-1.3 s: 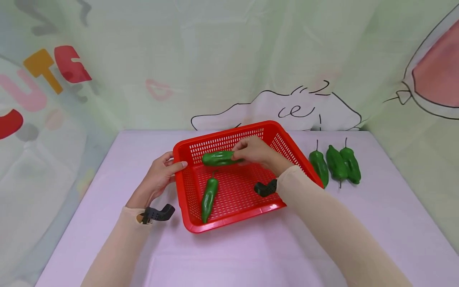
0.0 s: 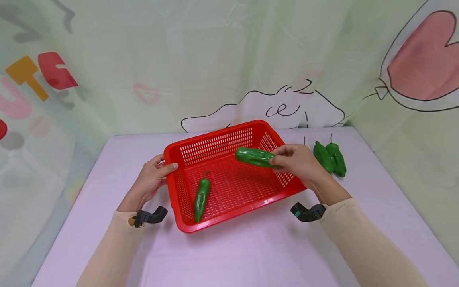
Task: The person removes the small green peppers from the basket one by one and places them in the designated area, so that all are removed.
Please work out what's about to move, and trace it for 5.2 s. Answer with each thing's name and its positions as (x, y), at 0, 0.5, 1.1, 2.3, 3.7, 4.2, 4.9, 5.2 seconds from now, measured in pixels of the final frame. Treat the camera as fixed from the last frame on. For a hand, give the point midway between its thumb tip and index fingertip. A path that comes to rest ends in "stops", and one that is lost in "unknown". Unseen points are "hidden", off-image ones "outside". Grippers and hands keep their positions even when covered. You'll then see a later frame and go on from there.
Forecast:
green pepper: (257, 158) (275, 162) (294, 167) (332, 198) (324, 208) (320, 201) stops
right hand: (280, 158) (299, 164) (319, 173) (351, 206) (344, 218) (353, 207) (313, 170) (283, 164)

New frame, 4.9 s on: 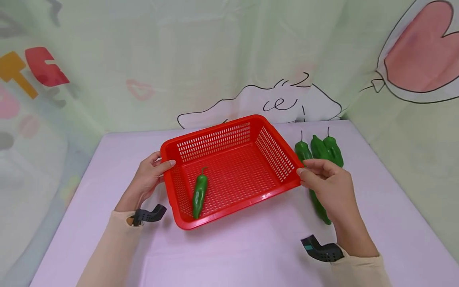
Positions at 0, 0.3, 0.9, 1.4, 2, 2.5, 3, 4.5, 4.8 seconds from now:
green pepper: (199, 195) (199, 195) (199, 195) (199, 195) (199, 195) (199, 196) (196, 197) (199, 186) (205, 182)
right hand: (311, 165) (281, 159) (245, 155) (226, 159) (216, 167) (211, 176) (204, 180) (203, 170) (209, 165)

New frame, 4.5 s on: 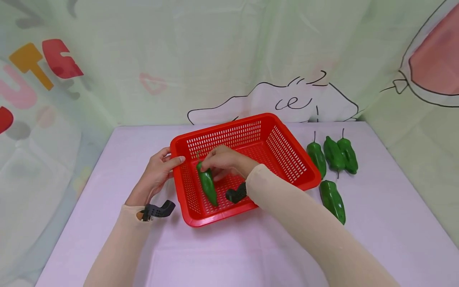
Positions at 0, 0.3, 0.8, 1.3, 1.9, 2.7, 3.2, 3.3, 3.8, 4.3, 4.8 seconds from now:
green pepper: (207, 183) (213, 180) (221, 173) (232, 171) (252, 168) (285, 170) (302, 177) (304, 178) (324, 185) (344, 193) (352, 197)
right hand: (212, 168) (218, 163) (228, 157) (240, 154) (263, 150) (297, 150) (313, 156) (315, 157) (333, 163) (353, 170) (360, 176)

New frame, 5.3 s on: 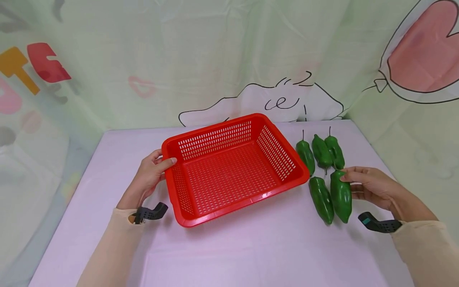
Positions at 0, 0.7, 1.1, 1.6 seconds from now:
right hand: (348, 176) (342, 182) (340, 182) unknown

